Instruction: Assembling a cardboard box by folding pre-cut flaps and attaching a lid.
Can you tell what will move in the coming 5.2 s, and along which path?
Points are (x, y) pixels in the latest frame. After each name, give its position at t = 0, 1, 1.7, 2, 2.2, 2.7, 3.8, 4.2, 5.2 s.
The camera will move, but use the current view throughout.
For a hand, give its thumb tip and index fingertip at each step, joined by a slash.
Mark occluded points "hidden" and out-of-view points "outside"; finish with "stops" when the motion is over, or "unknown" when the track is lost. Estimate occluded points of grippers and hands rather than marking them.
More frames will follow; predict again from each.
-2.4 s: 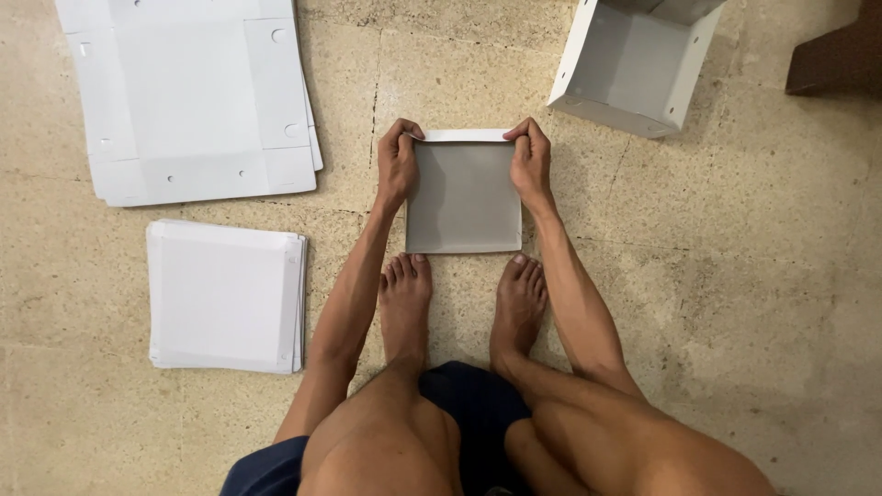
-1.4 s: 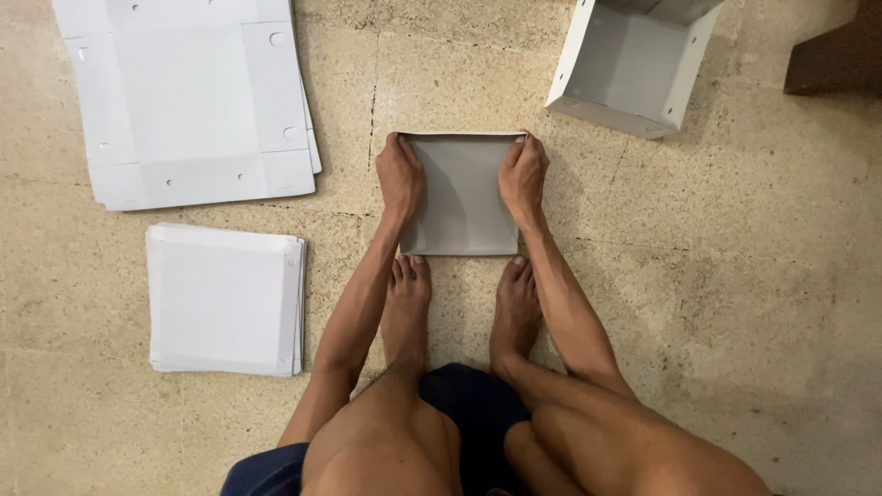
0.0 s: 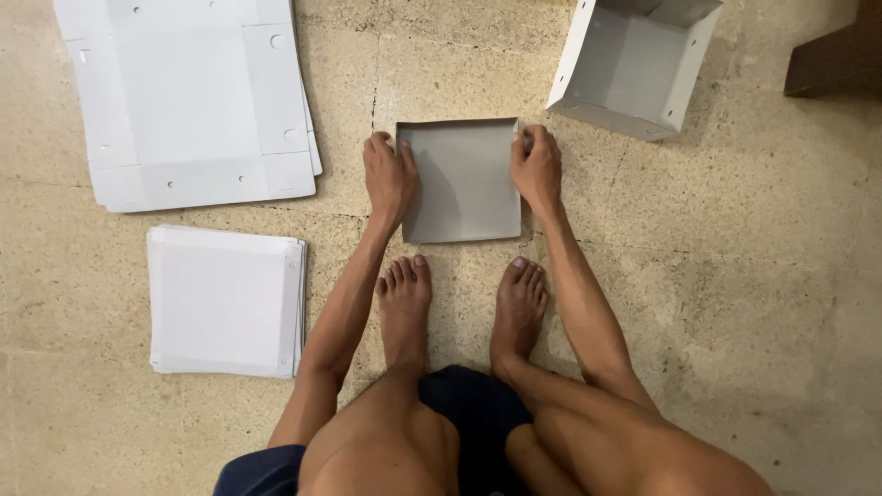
shallow white cardboard lid: (460, 182) (459, 189) (461, 187) (465, 194) (465, 188) (458, 174) (477, 155) (477, 153) (469, 172)
left hand: (402, 143)/(390, 137) (408, 248)/(394, 253) (408, 246)/(395, 251) (417, 240)/(398, 259) (420, 253)/(403, 226) (397, 227)/(367, 213) (424, 215)/(427, 214) (422, 212)/(427, 212) (422, 220)/(408, 207)
right hand: (516, 138)/(525, 134) (515, 242)/(525, 252) (515, 242)/(523, 245) (513, 243)/(530, 247) (509, 249)/(522, 227) (491, 259)/(498, 241) (523, 219)/(523, 217) (522, 215)/(522, 214) (527, 213)/(536, 218)

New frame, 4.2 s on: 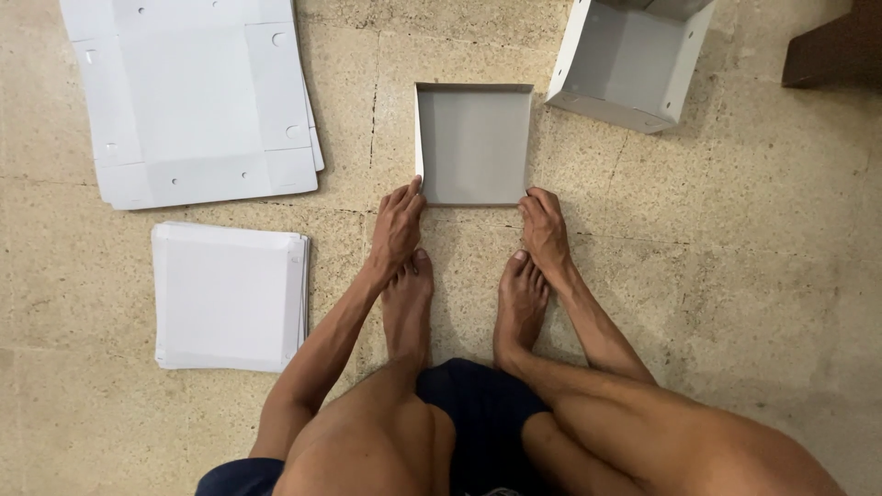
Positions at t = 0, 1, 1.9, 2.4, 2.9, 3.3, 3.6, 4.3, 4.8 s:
shallow white cardboard lid: (474, 145) (467, 165) (466, 187) (467, 188) (467, 181) (466, 171) (465, 168) (489, 189) (609, 236)
left hand: (420, 204)/(425, 204) (421, 212)/(407, 201) (411, 240)/(403, 242) (410, 239)/(403, 243) (422, 206)/(392, 207) (410, 125)/(404, 125) (409, 119)/(405, 116) (424, 123)/(440, 102) (590, 152)/(598, 147)
right hand: (520, 206)/(519, 205) (525, 205)/(535, 210) (518, 243)/(526, 254) (517, 239)/(524, 250) (521, 200)/(536, 208) (524, 122)/(525, 128) (519, 119)/(522, 125) (536, 140)/(553, 119) (528, 271)/(534, 270)

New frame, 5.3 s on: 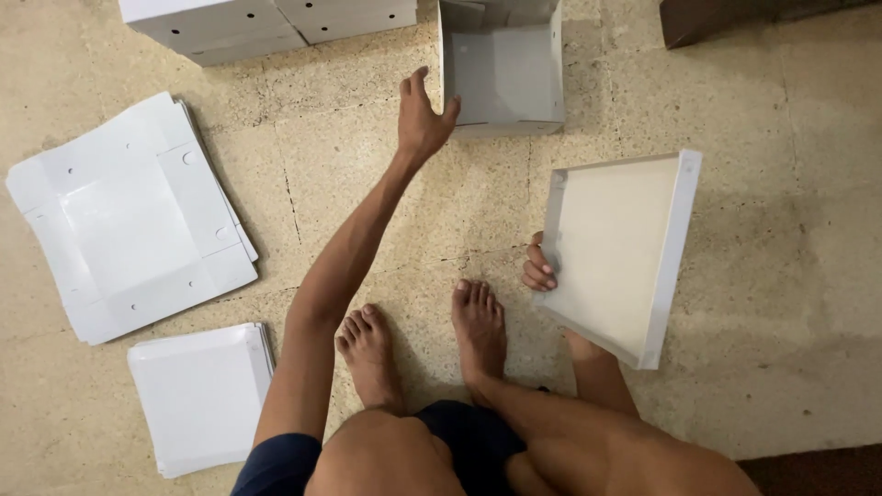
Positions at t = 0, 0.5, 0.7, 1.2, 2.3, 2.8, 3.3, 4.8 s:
shallow white cardboard lid: (616, 258) (582, 275) (562, 279) (503, 286) (380, 201) (378, 194) (373, 193) (382, 205)
deep open cardboard box: (502, 69) (447, 112) (406, 169) (380, 212) hidden (397, 257) (397, 257) hidden
left hand: (458, 100)/(424, 67) (406, 175)/(396, 153) (367, 235)/(358, 215) (342, 273)/(334, 263) (326, 215)/(323, 217) (321, 202)/(325, 206) (332, 248)/(340, 254) (352, 272)/(346, 274)
right hand: (465, 301)/(469, 284) (458, 298)/(467, 290) (457, 298)/(465, 289) (525, 251)/(491, 267) (433, 181)/(443, 178) (425, 181)/(436, 178) (442, 217)/(447, 218) (450, 235)/(455, 244)

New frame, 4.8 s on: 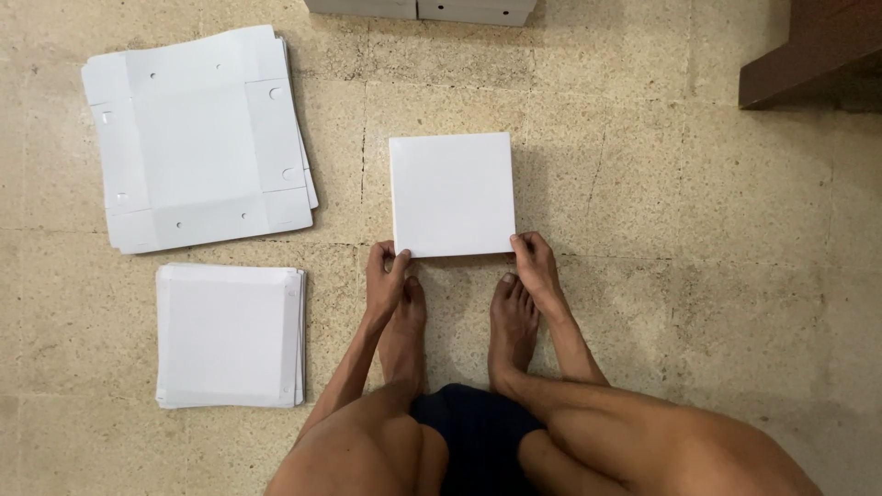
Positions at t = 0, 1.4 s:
left hand: (408, 252)/(399, 254) (397, 209)/(395, 182)
right hand: (514, 234)/(512, 246) (412, 206)/(407, 168)

